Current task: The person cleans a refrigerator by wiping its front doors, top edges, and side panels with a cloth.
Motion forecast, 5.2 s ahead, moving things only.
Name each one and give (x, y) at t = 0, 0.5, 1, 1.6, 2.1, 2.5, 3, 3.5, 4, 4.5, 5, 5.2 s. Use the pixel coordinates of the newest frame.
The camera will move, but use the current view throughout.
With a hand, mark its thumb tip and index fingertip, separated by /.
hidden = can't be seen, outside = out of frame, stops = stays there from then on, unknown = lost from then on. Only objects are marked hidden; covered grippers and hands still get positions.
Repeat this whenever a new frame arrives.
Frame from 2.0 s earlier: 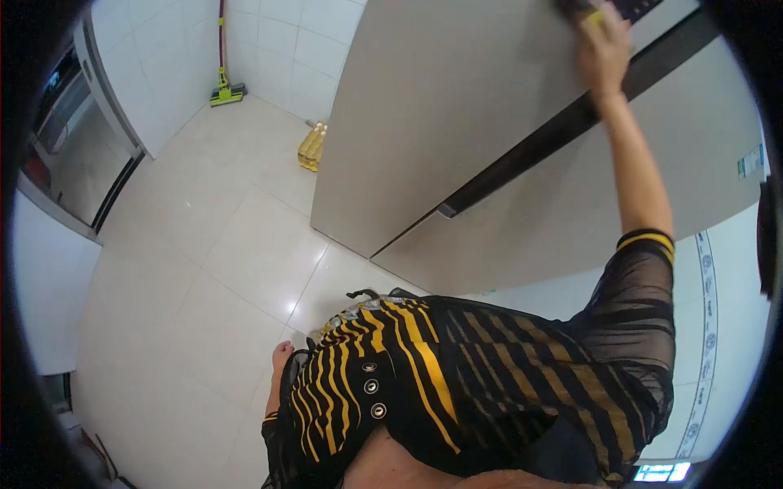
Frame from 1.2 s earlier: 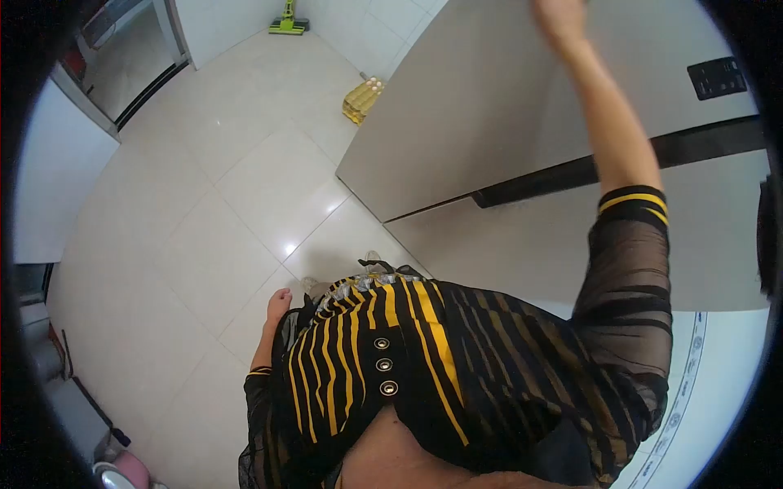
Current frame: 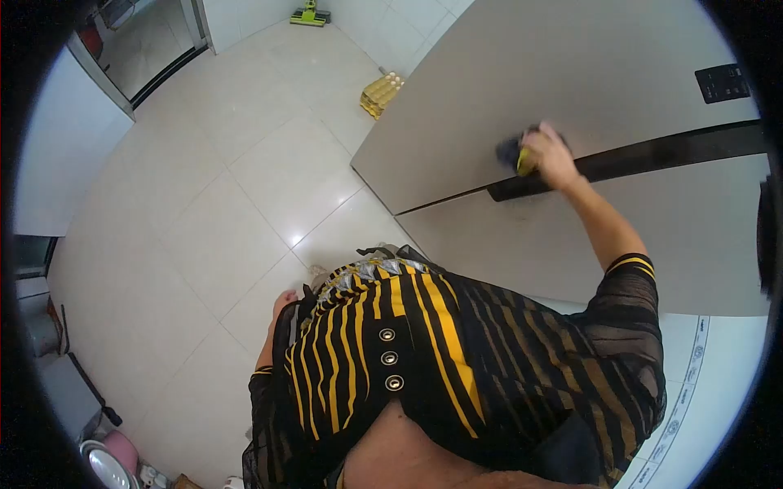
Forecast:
gray and yellow cloth: (519, 152) (449, 38) (423, 135) (434, 197) (389, 170) (369, 159) (403, 210) (356, 167) (375, 194) (366, 165) (387, 194) (332, 183)
left hand: (296, 293)/(295, 291) (298, 286)/(296, 283) (330, 316)/(328, 314) (361, 300)/(355, 296) (354, 285)/(350, 283) (348, 278)/(345, 277) (344, 276)/(341, 275) (341, 272)/(338, 269) (338, 266)/(335, 263) (334, 265)/(331, 263) (343, 237)/(343, 237) (325, 191)/(334, 192)
right hand: (539, 154)/(529, 146) (471, 49)/(458, 43) (430, 132)/(433, 130) (435, 192)/(436, 190) (396, 172)/(396, 170) (375, 159)/(376, 157) (402, 207)/(402, 206) (362, 170)/(362, 168) (377, 194)/(378, 194) (372, 167)/(371, 164) (390, 194)/(381, 194) (342, 174)/(335, 177)

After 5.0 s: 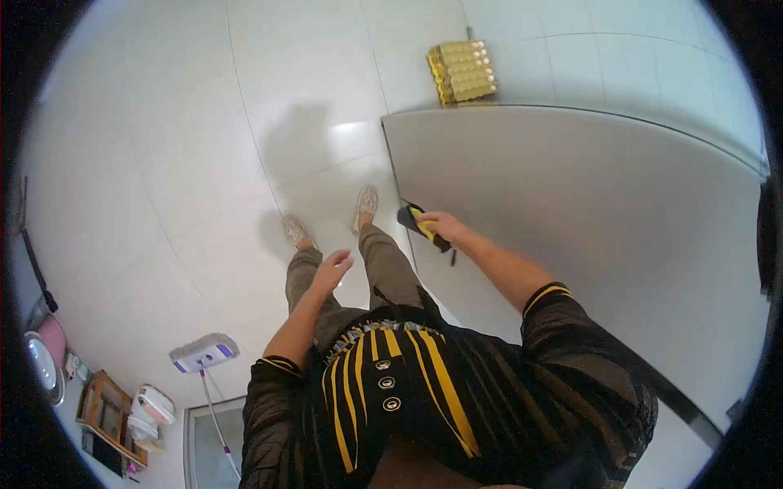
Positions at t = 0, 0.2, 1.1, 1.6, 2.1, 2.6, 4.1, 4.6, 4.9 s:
gray and yellow cloth: (422, 226) (374, 222) (707, 134) (733, 152) hidden (734, 149) hidden hidden hidden
left hand: (351, 260)/(348, 252) (360, 228)/(368, 223) (717, 141)/(702, 139) (725, 158)/(720, 147) unknown
right hand: (426, 229)/(415, 221) (396, 229)/(382, 216) (500, 221)/(491, 219) (469, 167)/(456, 169) (467, 176)/(454, 175) (459, 241)/(452, 239) (345, 186)/(344, 186) (326, 200)/(322, 199) (406, 131)/(397, 132)

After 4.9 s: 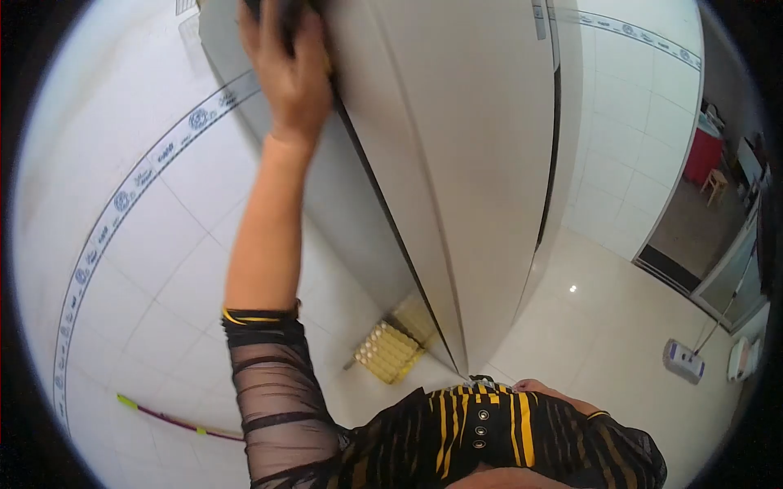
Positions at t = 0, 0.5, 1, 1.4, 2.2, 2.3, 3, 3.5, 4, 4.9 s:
gray and yellow cloth: (291, 17) (219, 36) (390, 269) (278, 60) (309, 129) (312, 124) (362, 192) (450, 268) (282, 113) (267, 54)
left hand: (306, 7)/outside (225, 31)/(224, 31) (411, 284)/(388, 262) (275, 65)/(263, 38) (326, 147)/(309, 125) (322, 133)/(305, 111) (379, 210)/(361, 192) (441, 273)/(449, 264) (258, 72)/(244, 64) (250, 25)/(242, 22)
right hand: (514, 390)/(514, 391) (519, 431)/(521, 429) (522, 389)/(523, 391) (520, 417)/(522, 415) (503, 407)/(504, 406) (502, 410)/(503, 410) (506, 413)/(506, 412) (523, 427)/(524, 426) (474, 418)/(476, 418) (446, 402)/(451, 400)

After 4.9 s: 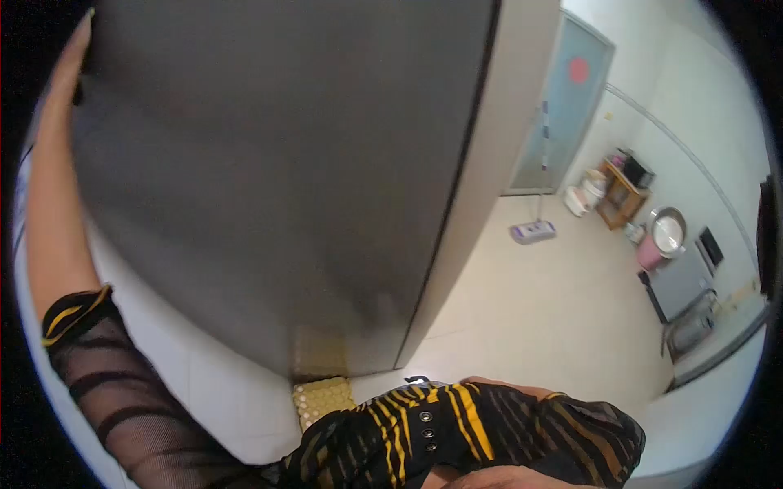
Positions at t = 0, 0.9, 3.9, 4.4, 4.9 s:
gray and yellow cloth: (83, 67) hidden hidden (427, 278) (362, 216)

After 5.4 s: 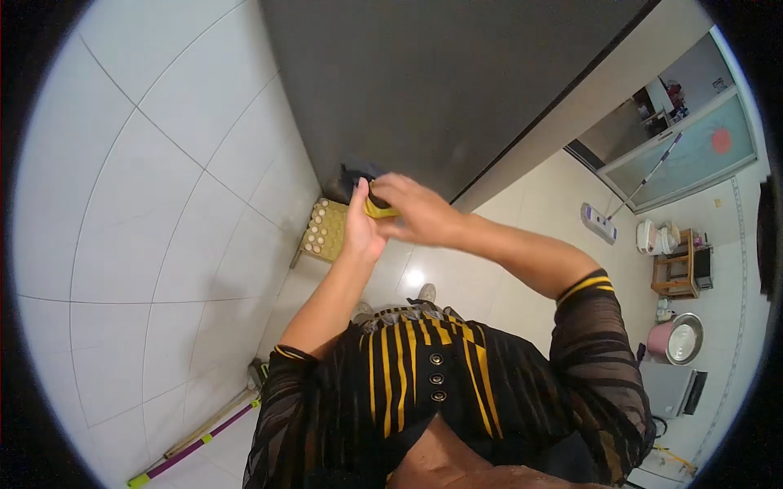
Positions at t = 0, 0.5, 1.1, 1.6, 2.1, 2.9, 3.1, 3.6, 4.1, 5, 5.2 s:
gray and yellow cloth: (371, 193) outside outside (355, 124) (275, 77) (487, 168) (470, 188) (469, 195) (483, 219) (459, 192) (468, 96)
left hand: (366, 180)/(384, 171) outside outside (369, 119)/(351, 121) (301, 75)/(282, 72) (485, 156)/(478, 154) (473, 177)/(466, 177) (465, 189)/(466, 184) (463, 220)/(472, 207) (353, 267)/(350, 259) (354, 265)/(352, 257)
right hand: (384, 219)/(375, 195) (526, 245)/(521, 243) (506, 249)/(503, 249) (488, 256)/(485, 254) (496, 280)/(492, 278) (502, 272)/(498, 270) (500, 273)/(495, 271) (487, 205)/(476, 209) (454, 229)/(450, 223) (440, 196)/(444, 195) (472, 92)/(447, 108)

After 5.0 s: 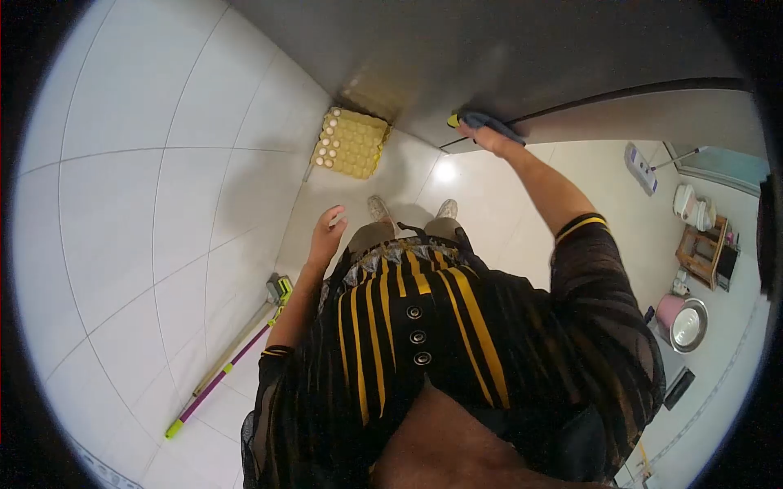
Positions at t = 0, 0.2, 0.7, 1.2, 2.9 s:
gray and yellow cloth: (485, 125) (494, 28) (431, 83) hidden (370, 74)
left hand: (345, 221)/(343, 209) (348, 215)/(347, 204) (299, 216)/(297, 207) (300, 216)/(300, 208) (303, 240)/(302, 236)
right hand: (459, 129)/(466, 124) (499, 26)/(458, 40) (415, 80)/(410, 82) unknown

